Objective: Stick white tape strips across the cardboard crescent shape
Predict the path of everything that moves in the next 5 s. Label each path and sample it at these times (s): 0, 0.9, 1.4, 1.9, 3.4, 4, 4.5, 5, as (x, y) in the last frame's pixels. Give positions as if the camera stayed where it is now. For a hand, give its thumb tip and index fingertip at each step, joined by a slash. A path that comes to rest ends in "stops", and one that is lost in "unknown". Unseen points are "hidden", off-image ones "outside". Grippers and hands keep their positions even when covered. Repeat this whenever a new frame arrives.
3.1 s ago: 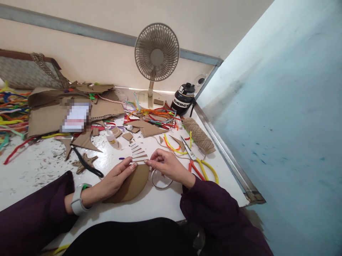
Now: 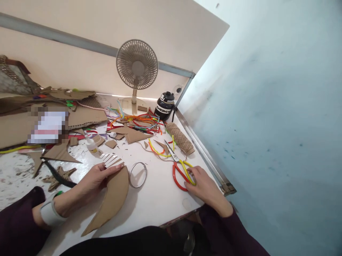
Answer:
thin roll of white tape: (138, 175) (135, 172) (135, 172) (134, 172) (139, 166) (139, 166) (139, 166) (141, 169)
scissors with red and yellow handles: (176, 159) (182, 168) (152, 195) hidden (144, 196) (170, 181) (171, 161) (152, 149)
left hand: (123, 165)/(119, 171) (123, 161)/(121, 165) (123, 162)/(122, 165) (123, 163)/(122, 168) (120, 161)/(122, 157) (121, 162)/(128, 159) stops
right hand: (188, 180)/(186, 170) (191, 178)/(194, 192) (175, 198)/(158, 210) unknown

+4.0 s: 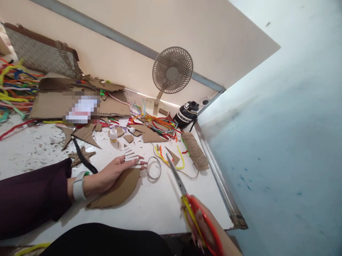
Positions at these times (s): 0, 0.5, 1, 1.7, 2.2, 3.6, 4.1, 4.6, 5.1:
cardboard crescent with white tape strips: (127, 181) (127, 181) (126, 182) (123, 176) (126, 176) (130, 165) (132, 168) (131, 169) (129, 170)
thin roll of white tape: (154, 169) (154, 169) (154, 172) (155, 164) (166, 165) (149, 170) stops
scissors with red and yellow handles: (184, 194) (186, 174) (188, 168) stops
left hand: (139, 159)/(144, 159) (140, 160)/(143, 160) (138, 161)/(144, 160) (136, 158)/(142, 158) (136, 154)/(143, 150) (137, 158)/(137, 151) (137, 163)/(141, 160) (137, 164)/(142, 165) (133, 162)/(141, 165)
right hand: (191, 206)/(180, 204) (190, 185)/(196, 188) (151, 154)/(143, 157) (151, 159)/(149, 161) (156, 156)/(156, 160) (142, 158)/(143, 162) (141, 160)/(140, 163) (139, 158)/(139, 162) (139, 157)/(140, 162)

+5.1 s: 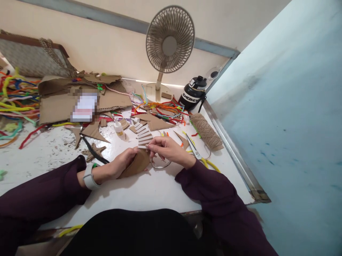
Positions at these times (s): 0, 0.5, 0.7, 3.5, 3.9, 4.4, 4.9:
cardboard crescent with white tape strips: (139, 159) (140, 159) (140, 159) hidden (141, 171) (139, 168) (138, 174)
thin roll of white tape: (160, 159) (161, 160) (160, 160) (169, 146) hidden hidden hidden
right hand: (147, 146)/(148, 151) (147, 146)/(148, 151) (147, 146)/(149, 151) (154, 152)/(156, 155) (155, 157)/(154, 160) (153, 162)/(155, 157) (152, 172)/(152, 160)

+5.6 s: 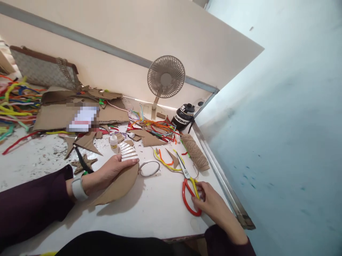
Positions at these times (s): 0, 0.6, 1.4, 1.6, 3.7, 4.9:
scissors with red and yellow handles: (186, 174) (192, 176) (158, 202) (157, 202) (156, 203) hidden
left hand: (139, 159)/(137, 165) (138, 160)/(135, 164) (136, 157)/(137, 158) (136, 159)/(137, 160) (136, 161)/(137, 156) (136, 159)/(141, 156)
right hand: (195, 196)/(195, 187) (200, 184)/(198, 186) (168, 219)/(158, 221) (164, 222)/(158, 216) (161, 214)/(158, 218) unknown

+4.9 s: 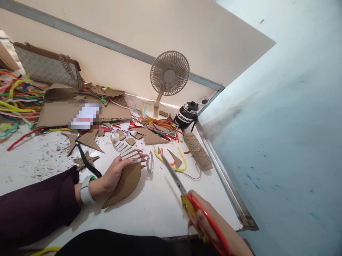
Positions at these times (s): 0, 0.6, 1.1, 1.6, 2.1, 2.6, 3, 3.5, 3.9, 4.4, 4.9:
cardboard crescent with white tape strips: (129, 176) (130, 177) (126, 169) (124, 172) (120, 167) (120, 164) (119, 164) (118, 162) (121, 165) (124, 170) (122, 168)
thin roll of white tape: (150, 163) (151, 165) (146, 167) (147, 178) (154, 171) (149, 150) (152, 154) (154, 152) (155, 148) (159, 150) (148, 151)
left hand: (138, 157)/(142, 154) (138, 160)/(142, 155) (132, 150)/(140, 150) (136, 155)/(143, 151) (140, 158)/(139, 149) (138, 152)/(138, 146) (138, 151)/(138, 145) (136, 148)/(136, 142) (138, 149)/(137, 141) (138, 153)/(141, 145) (138, 148)/(135, 142)

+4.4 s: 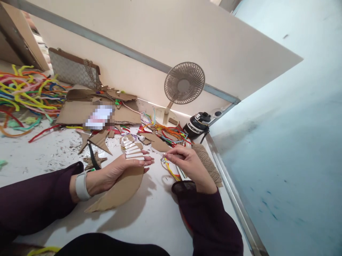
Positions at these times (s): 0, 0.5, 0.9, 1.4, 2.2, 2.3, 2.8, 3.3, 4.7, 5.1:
cardboard crescent with white tape strips: (131, 178) (130, 176) (130, 177) (130, 183) (132, 205) (133, 206) (155, 184) (164, 149) (163, 155) (163, 154)
thin roll of white tape: (168, 161) (157, 160) (164, 160) (162, 161) (156, 148) (155, 150) (175, 142) (190, 142) (177, 166) (177, 165)
left hand: (147, 162)/(150, 153) (147, 157)/(145, 149) (148, 159)/(145, 152) (150, 169)/(147, 157) (154, 203)/(154, 194) (155, 202)/(155, 194) (158, 188)/(161, 185) (169, 152)/(169, 149) stops
right hand: (166, 154)/(166, 156) (155, 159)/(154, 162) (160, 156)/(159, 158) (156, 155)/(154, 156) (150, 156)/(153, 148) (147, 161)/(151, 149) (167, 149)/(172, 141) (191, 142)/(189, 143) (179, 148)/(177, 153) (179, 146)/(177, 152)

